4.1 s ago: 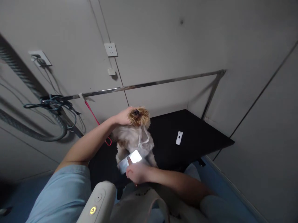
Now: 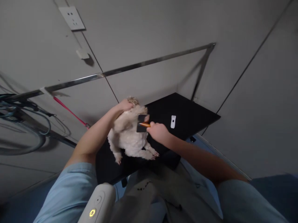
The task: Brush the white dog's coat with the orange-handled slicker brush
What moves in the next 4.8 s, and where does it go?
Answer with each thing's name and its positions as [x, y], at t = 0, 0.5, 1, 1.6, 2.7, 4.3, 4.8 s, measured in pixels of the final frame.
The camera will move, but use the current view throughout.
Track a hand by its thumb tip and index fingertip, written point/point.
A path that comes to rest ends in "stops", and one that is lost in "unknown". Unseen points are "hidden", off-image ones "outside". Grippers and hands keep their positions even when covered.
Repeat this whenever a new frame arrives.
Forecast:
orange-handled slicker brush: [144, 124] [145, 126] [157, 120] hidden [131, 162] [148, 148] [149, 161]
small white dog: hidden [131, 134] [129, 133] [127, 132] [128, 137] [136, 139] [138, 140]
right hand: [151, 128]/[151, 130] [152, 129]/[148, 127] [158, 124]/[155, 122] unknown

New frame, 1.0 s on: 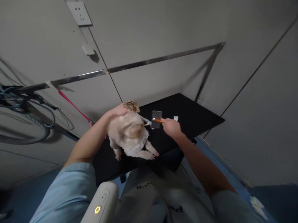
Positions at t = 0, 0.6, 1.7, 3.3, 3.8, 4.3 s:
orange-handled slicker brush: [158, 120] hidden [130, 160] [148, 148] [148, 160] [159, 149]
small white dog: [130, 132] [128, 130] [128, 135] [136, 138] [138, 139] [141, 140]

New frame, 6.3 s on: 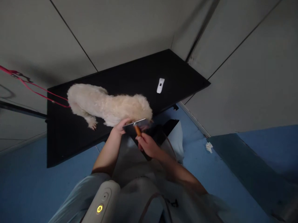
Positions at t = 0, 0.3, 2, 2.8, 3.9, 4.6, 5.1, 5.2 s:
orange-handled slicker brush: [137, 128] [141, 140] [133, 127] [137, 126] [153, 120] [162, 118] [168, 133] [154, 139]
right hand: [136, 142]/[137, 147] [142, 156]/[142, 149] [141, 123]/[142, 124] [147, 122]/[148, 122] [155, 121]/[156, 121] [163, 120]/[163, 120] [170, 128]/[169, 126] [154, 129]/[153, 123]

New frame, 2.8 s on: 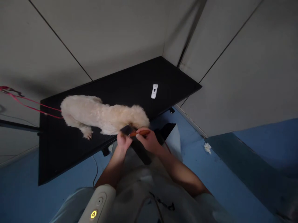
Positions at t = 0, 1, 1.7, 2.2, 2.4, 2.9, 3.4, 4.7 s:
orange-handled slicker brush: [132, 133] [148, 126] [157, 123] [164, 138] [150, 145] [121, 125] [133, 157] [35, 62]
small white dog: [105, 116] [106, 117] [106, 116] [106, 116] [105, 116] [78, 98] [49, 85] outside
left hand: [125, 125]/[127, 124] [141, 133]/[135, 139] [134, 133]/[132, 135] [137, 128]/[139, 131] [129, 126]/[134, 130] [101, 116]/[102, 119] outside outside
right hand: [141, 129]/[142, 128] [150, 126]/[151, 127] [157, 125]/[157, 125] [165, 132]/[165, 130] [149, 134]/[149, 128] [110, 111]/[110, 106] [132, 161]/[134, 157] [35, 71]/[38, 71]

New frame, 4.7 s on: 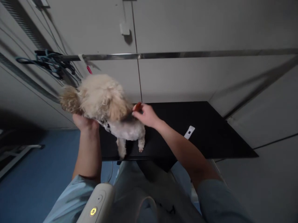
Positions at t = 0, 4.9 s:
small white dog: [112, 115] [84, 111]
left hand: [75, 102]/[83, 89] [102, 141]/[110, 143]
right hand: [132, 114]/[133, 114] [110, 134]/[113, 131]

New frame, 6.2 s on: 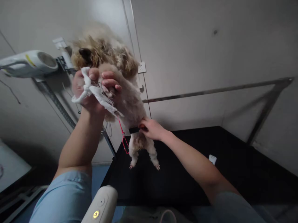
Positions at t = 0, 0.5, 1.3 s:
orange-handled slicker brush: [137, 129] [130, 112] [138, 103]
left hand: [84, 67]/[91, 78] [88, 69]/[92, 82] [98, 54]/[108, 62]
right hand: [138, 131]/[138, 130] [131, 113]/[132, 110] [127, 112]/[130, 109]

